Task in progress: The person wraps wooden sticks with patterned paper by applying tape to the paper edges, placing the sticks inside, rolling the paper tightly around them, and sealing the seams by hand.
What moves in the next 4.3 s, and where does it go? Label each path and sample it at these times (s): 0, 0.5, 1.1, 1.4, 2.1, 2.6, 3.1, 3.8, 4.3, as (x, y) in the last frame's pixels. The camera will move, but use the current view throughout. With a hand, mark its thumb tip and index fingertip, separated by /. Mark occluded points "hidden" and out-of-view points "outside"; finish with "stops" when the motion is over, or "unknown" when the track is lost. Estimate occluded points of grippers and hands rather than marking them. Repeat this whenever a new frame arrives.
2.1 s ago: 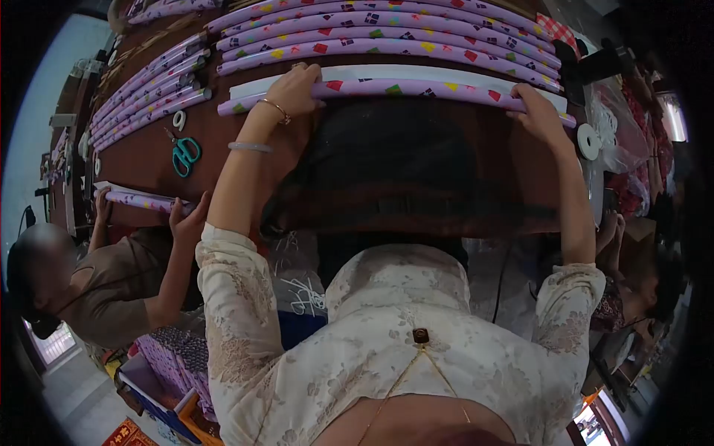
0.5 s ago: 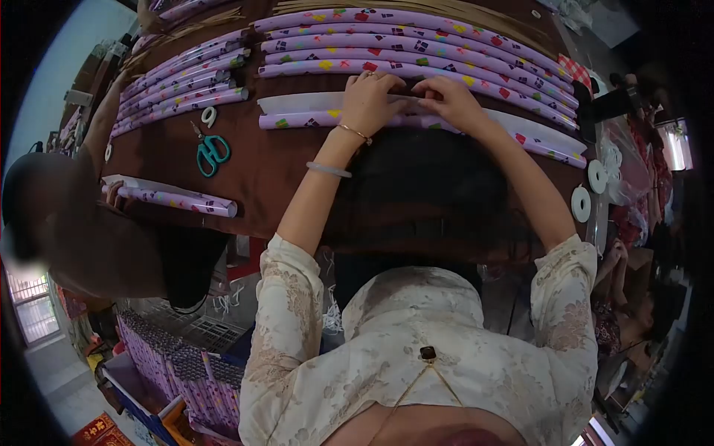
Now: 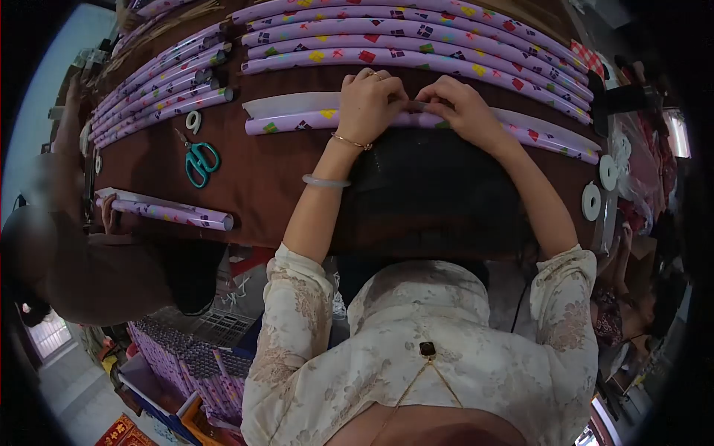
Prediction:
purple patterned paper roll: (424, 119) (420, 119) (422, 120) (424, 120) (437, 122) stops
right hand: (429, 108)/(422, 97) (428, 106)/(425, 99) (428, 107)/(426, 100) (430, 109)/(426, 101) (458, 114)/(457, 106) (494, 124)/(498, 117) (519, 129)/(524, 123) (521, 129)/(517, 124) (521, 128)/(515, 125)

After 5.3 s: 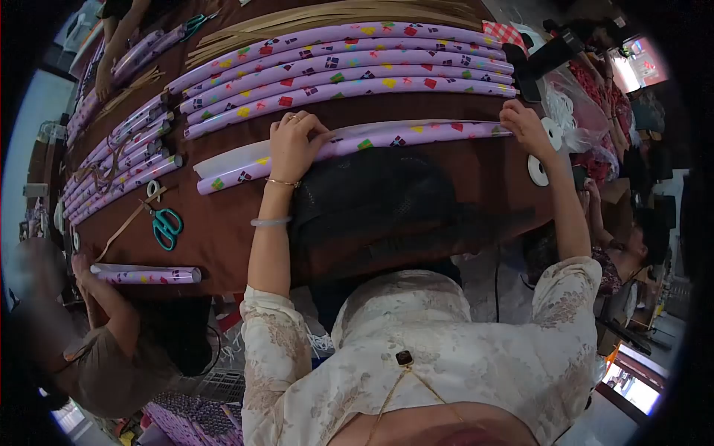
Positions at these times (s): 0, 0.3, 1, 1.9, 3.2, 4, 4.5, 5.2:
purple patterned paper roll: (365, 140) (366, 140) (352, 143) (354, 143) (359, 141) (345, 141) (342, 141) (334, 141)
left hand: (329, 136)/(321, 134) (329, 136)/(320, 134) (327, 134)/(320, 132) (328, 135)/(321, 133) (328, 135)/(323, 134) (222, 159)/(218, 156) (214, 161)/(212, 157) (206, 165)/(207, 153)
right hand: (504, 122)/(504, 118) (536, 127)/(536, 123) (358, 129)/(351, 111) (363, 132)/(361, 126) (434, 122)/(434, 116) (439, 120)/(439, 114) (436, 116)/(436, 113) (336, 125)/(336, 119)

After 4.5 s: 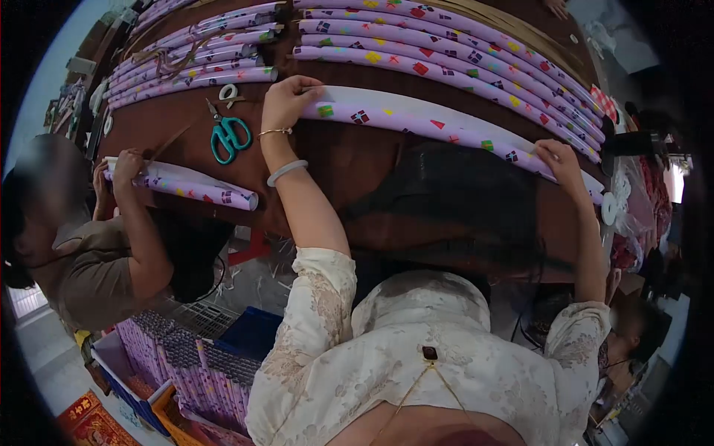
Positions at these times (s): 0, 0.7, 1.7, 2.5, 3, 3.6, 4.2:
purple patterned paper roll: (460, 132) (455, 129) (410, 126) (412, 124) (410, 124) (415, 124) (416, 127)
left hand: (321, 92)/(317, 87) (310, 91)/(314, 80) (302, 93)/(307, 77) (307, 92)/(305, 78) (308, 93)/(306, 80) (304, 86)/(303, 78) (308, 90)/(305, 80)
right hand: (539, 150)/(538, 147) (459, 115)/(458, 109) (307, 89)/(316, 83) (312, 89)/(319, 83) (310, 90)/(312, 83) (324, 88)/(330, 82) (326, 91)/(329, 84)

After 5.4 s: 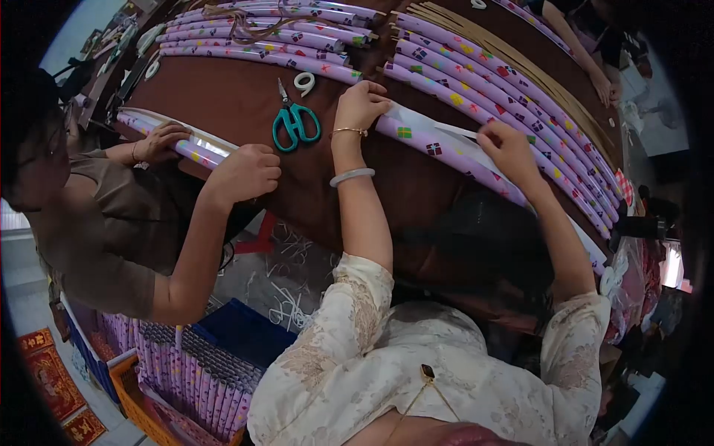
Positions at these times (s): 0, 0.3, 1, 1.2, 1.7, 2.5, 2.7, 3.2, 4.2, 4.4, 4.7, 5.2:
purple patterned paper roll: (495, 178) (508, 182) (502, 180) (494, 172) (483, 167) (480, 170) (485, 172) (507, 180) (513, 187) stops
white tape backing strip: (455, 130) (566, 212) (594, 294) (588, 267) (570, 229) (617, 268) hidden hidden hidden hidden hidden hidden
left hand: (391, 105)/(381, 92) (393, 106)/(383, 94) (383, 101)/(373, 84) (379, 99)/(363, 90) (373, 96)/(363, 87) (368, 96)/(360, 88) (368, 96)/(362, 89) (377, 99)/(370, 96) (388, 104)/(383, 103) stops
right hand: (482, 139)/(483, 137) (609, 247)/(607, 247) (615, 350)/(612, 345) (624, 322)/(624, 317) (580, 244)/(582, 243) (618, 278)/(620, 273) (629, 274)/(630, 269) (556, 188)/(551, 176) (475, 152)/(472, 143) (474, 152)/(474, 141) (480, 160)/(475, 136) (508, 157)/(500, 154)

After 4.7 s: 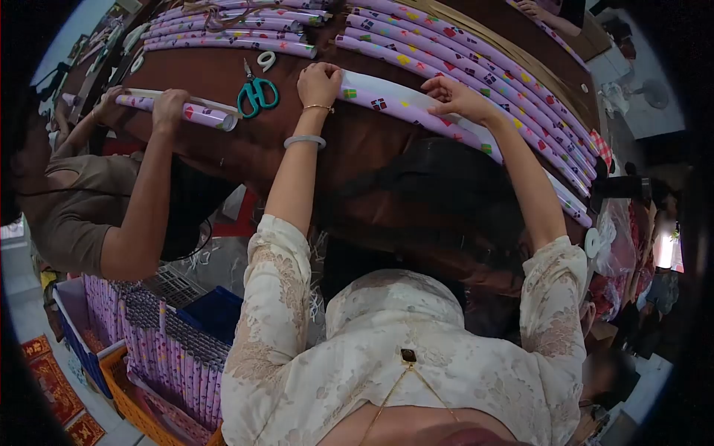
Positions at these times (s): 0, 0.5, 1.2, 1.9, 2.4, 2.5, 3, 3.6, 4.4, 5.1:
purple patterned paper roll: (470, 135) (473, 136) (473, 139) stops
left hand: (340, 70)/(333, 70) (337, 71)/(333, 71) (339, 72)/(333, 71) (337, 72)/(332, 71) (339, 71)/(333, 72) (338, 72)/(332, 72) (337, 71)/(331, 72) (335, 71)/(330, 72) (324, 69)/(323, 63) (429, 127)/(436, 116)
right hand: (430, 111)/(424, 91) (460, 108)/(455, 108) (464, 125)/(462, 119) (474, 133)/(470, 123) (475, 133)/(476, 126) (475, 133)/(476, 126) (475, 134)/(477, 128) (526, 174)/(528, 162) (528, 195)/(538, 182) (527, 193)/(537, 179)

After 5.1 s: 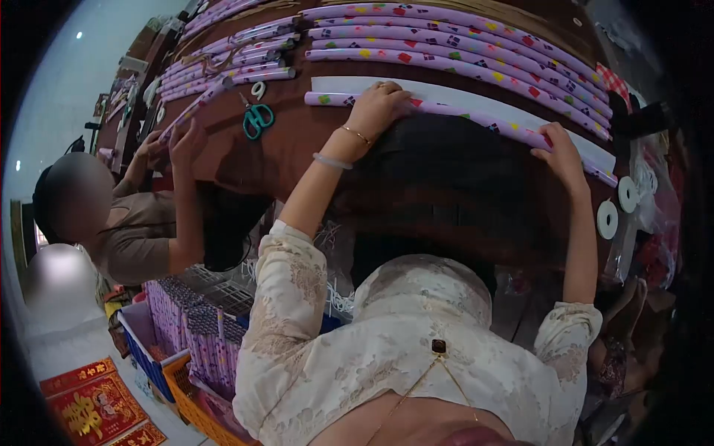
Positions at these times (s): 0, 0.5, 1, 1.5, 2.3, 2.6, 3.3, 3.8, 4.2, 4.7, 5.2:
right hand: (536, 151)/(543, 133) (534, 150)/(544, 135) (545, 140)/(547, 126) (529, 123)/(524, 111) (526, 130)/(527, 119) (526, 128)/(526, 118) (526, 130)/(528, 119) (533, 133)/(537, 123) (535, 133)/(538, 123) (608, 116)/(600, 106) (576, 169)/(579, 150)

